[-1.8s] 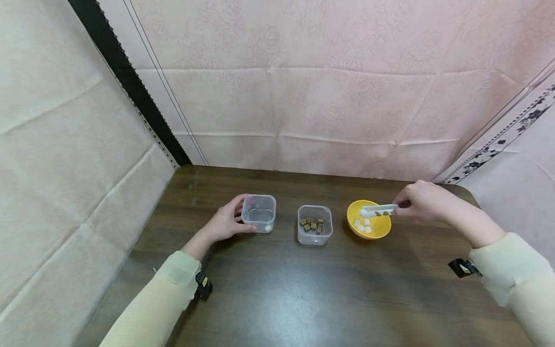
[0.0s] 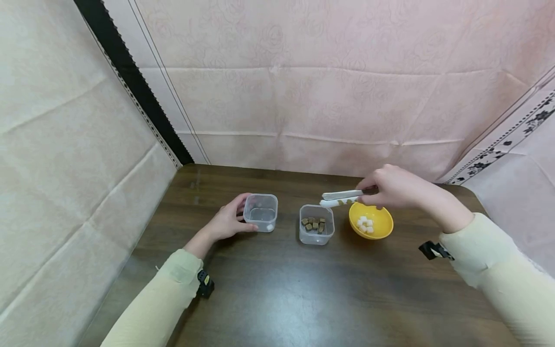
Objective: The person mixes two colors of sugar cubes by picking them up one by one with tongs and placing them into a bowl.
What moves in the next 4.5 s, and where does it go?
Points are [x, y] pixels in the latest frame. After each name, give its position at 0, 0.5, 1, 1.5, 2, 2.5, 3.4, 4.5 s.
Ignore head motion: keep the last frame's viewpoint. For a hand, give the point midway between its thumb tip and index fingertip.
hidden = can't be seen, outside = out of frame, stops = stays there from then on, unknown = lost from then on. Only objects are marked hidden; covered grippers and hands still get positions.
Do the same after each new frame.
white tongs: [346, 197] [311, 194] [288, 192] [275, 198] [274, 204] stops
white sugar cube: [270, 227] [270, 227] [270, 227] [270, 227] [270, 227] [270, 227] [266, 222] [263, 216]
right hand: [359, 202] [323, 196] [304, 189] [287, 192] [280, 194] [274, 199] stops

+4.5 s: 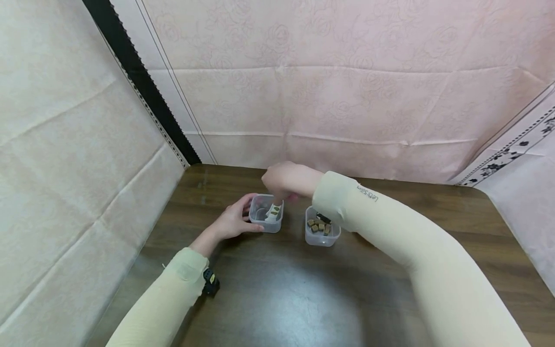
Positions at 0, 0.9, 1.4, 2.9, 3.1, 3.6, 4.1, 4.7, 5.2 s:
white tongs: [276, 207] [299, 193] [320, 191] [390, 205] [396, 206] [403, 208] [398, 211] [390, 211] [395, 209]
white sugar cube: [269, 217] [286, 204] [304, 200] [364, 207] [371, 208] [380, 210] [377, 212] [370, 213] [371, 219]
right hand: [279, 197] [316, 188] [335, 190] [399, 206] [406, 209] [413, 209] [408, 215] [398, 215] [404, 212]

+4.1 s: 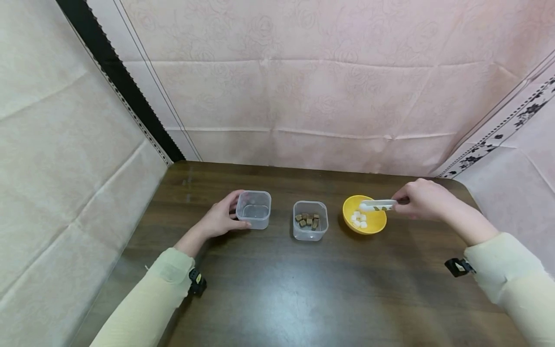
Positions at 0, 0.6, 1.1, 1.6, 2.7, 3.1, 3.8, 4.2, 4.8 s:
white tongs: [383, 204] [375, 205] [380, 203] [375, 203] [369, 202] [368, 202] [364, 205] [354, 206] [341, 205]
left hand: [247, 208] [247, 209] [247, 208] [247, 207] [241, 197] [251, 197] [290, 215] [299, 217] [304, 216]
right hand: [392, 208] [383, 208] [388, 205] [384, 208] [377, 206] [378, 207] [374, 209] [364, 208] [351, 209]

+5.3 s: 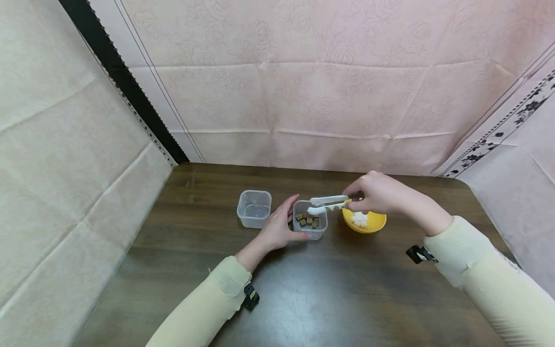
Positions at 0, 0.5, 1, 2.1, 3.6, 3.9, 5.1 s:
white tongs: [334, 202] [331, 202] [330, 203] [319, 207] [311, 212] stops
right hand: [344, 206] [343, 206] [340, 206] [329, 209] [321, 212] stops

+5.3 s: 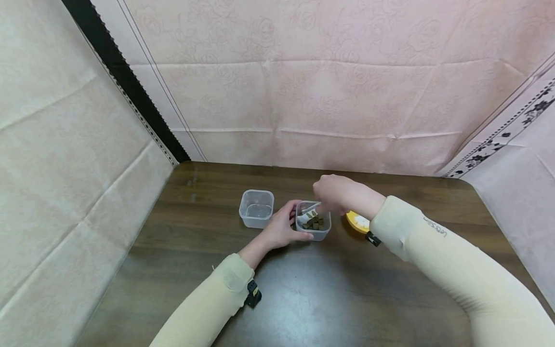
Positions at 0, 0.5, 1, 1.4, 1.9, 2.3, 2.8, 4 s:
white tongs: [312, 211] [311, 213] [310, 212] [311, 211] [319, 207] [326, 206] [347, 201] [377, 209]
brown sugar cube: hidden hidden hidden [300, 216] [305, 210] [310, 209] [329, 204] [359, 209]
right hand: [321, 211] [319, 211] [318, 210] [321, 210] [332, 207] [343, 207] [366, 204] [390, 214]

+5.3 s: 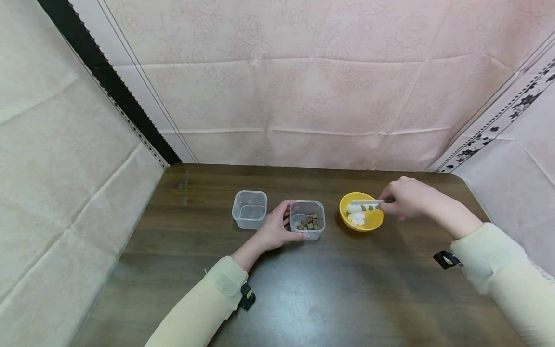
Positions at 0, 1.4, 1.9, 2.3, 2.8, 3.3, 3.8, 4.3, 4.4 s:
white tongs: [368, 205] [325, 209] [314, 211] [313, 214] [309, 216] [306, 216] [307, 216] [311, 212] [313, 210]
right hand: [377, 208] [341, 209] [329, 211] [323, 213] [319, 212] [315, 212] [315, 212] [324, 210] [326, 209]

